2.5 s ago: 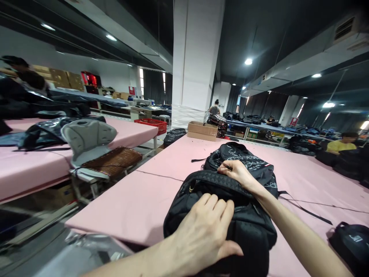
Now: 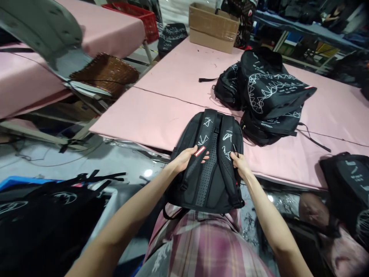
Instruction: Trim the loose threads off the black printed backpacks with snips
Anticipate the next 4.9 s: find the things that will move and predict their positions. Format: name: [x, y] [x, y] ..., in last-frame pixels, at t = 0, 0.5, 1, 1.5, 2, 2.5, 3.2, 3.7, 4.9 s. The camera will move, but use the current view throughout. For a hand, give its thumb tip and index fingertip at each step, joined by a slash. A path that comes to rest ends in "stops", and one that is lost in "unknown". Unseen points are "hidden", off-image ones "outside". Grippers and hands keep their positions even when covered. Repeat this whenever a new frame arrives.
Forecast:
black printed backpack: [209, 162] [208, 162] [210, 164] [209, 164] [210, 163] [210, 163] [210, 163] [213, 161] [219, 144]
black thread snips: [235, 152] [239, 159] [241, 161] [244, 164] [245, 167] [239, 170] [238, 180] [260, 142] [257, 143]
left hand: [199, 146]/[206, 152] [211, 151]/[211, 142] [234, 165]/[233, 166] [236, 163]/[231, 161] [235, 163]/[234, 166] [235, 161]/[234, 161] [222, 165]/[221, 163] [220, 106]/[222, 105] [247, 109]/[239, 113]
right hand: [230, 153]/[236, 160] [234, 161]/[238, 166] [238, 161]/[236, 166] [240, 165]/[236, 169] [245, 170]/[245, 164] [239, 171]/[237, 170] [232, 181]/[237, 183] [252, 142]/[252, 149] [252, 140]/[243, 144]

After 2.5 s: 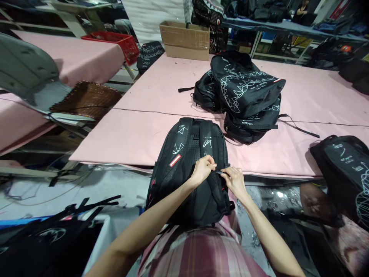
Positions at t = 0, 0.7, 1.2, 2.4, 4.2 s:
black printed backpack: [190, 172] [191, 171] [190, 169] [198, 150] [195, 169]
black thread snips: [222, 172] [221, 184] [235, 141] [237, 142] [240, 145]
left hand: [215, 165]/[214, 165] [203, 171]/[204, 169] [191, 113]/[194, 112] [222, 111]/[216, 115] [171, 110]/[172, 112]
right hand: [221, 174]/[220, 173] [215, 185]/[221, 187] [227, 142]/[229, 149] [231, 140]/[224, 145] [231, 144]/[229, 146]

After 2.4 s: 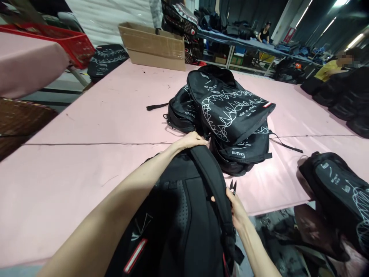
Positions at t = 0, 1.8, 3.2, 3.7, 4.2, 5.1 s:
black printed backpack: [179, 215] [175, 247] [165, 253] [163, 263] outside [185, 275]
black thread snips: [232, 188] [237, 193] outside outside outside outside
left hand: [208, 144]/[201, 149] [129, 153]/[134, 151] unknown
right hand: [225, 188]/[216, 193] [226, 193]/[221, 190] outside outside outside outside

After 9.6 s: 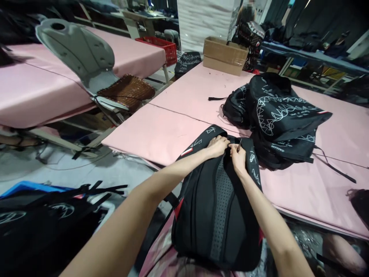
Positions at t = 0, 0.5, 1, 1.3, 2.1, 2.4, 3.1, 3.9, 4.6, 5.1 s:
black printed backpack: [218, 202] [224, 200] [217, 204] [223, 204] [223, 204] [224, 201] [224, 200] [230, 211] [219, 230] [219, 220]
black thread snips: [239, 145] [243, 148] [236, 168] [242, 184] [239, 189] [247, 163] [242, 162] hidden hidden hidden
left hand: [226, 143]/[228, 142] [235, 144]/[233, 144] [235, 158]/[231, 152] [232, 158]/[228, 160] [237, 169]/[236, 171] [233, 163]/[234, 165] [238, 159]/[239, 160] [237, 230]/[242, 228] [231, 226]/[232, 228] [232, 194]/[242, 189]
right hand: [235, 144]/[230, 146] [245, 150]/[243, 151] [240, 166]/[239, 169] [243, 177]/[242, 179] [241, 181]/[240, 183] [247, 166]/[246, 158] [243, 163]/[241, 163] [260, 207]/[255, 202] [257, 197]/[253, 194] [249, 181]/[247, 180]

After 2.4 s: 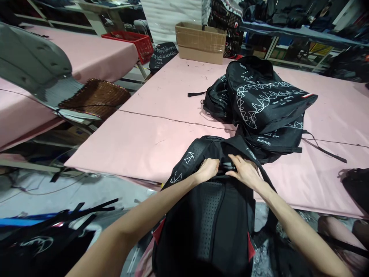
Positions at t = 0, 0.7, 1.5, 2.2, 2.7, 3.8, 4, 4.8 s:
black printed backpack: [206, 214] [208, 212] [206, 210] [204, 214] [202, 206] [204, 208] [203, 209] [198, 201]
black thread snips: [229, 165] [225, 164] hidden hidden hidden hidden hidden [249, 225]
left hand: [215, 167]/[217, 169] [216, 164]/[219, 165] [200, 273]/[209, 265] [197, 264]/[200, 263] [202, 216]/[216, 206] [211, 201]/[213, 205] [209, 198]/[211, 202] [170, 209]/[175, 195]
right hand: [229, 170]/[227, 160] [225, 165]/[224, 166] [236, 226]/[230, 220] [229, 218]/[227, 212] [224, 193]/[224, 191] [225, 204]/[227, 203] [225, 203]/[225, 203] [240, 221]/[239, 203]

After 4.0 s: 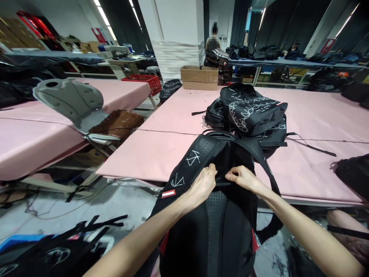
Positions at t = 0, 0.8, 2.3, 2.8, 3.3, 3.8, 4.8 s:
black printed backpack: [210, 212] [206, 205] hidden [204, 90] stops
black printed backpack: [251, 109] [251, 109] [251, 109] [249, 105] [244, 104] [202, 184] [200, 184]
black thread snips: hidden [245, 191] [258, 182] [262, 192] [267, 201] [272, 206] [250, 222]
left hand: [214, 173]/[216, 176] [186, 185]/[189, 178] unknown
right hand: [226, 177]/[227, 180] [238, 188]/[237, 178] [250, 177]/[247, 183] unknown

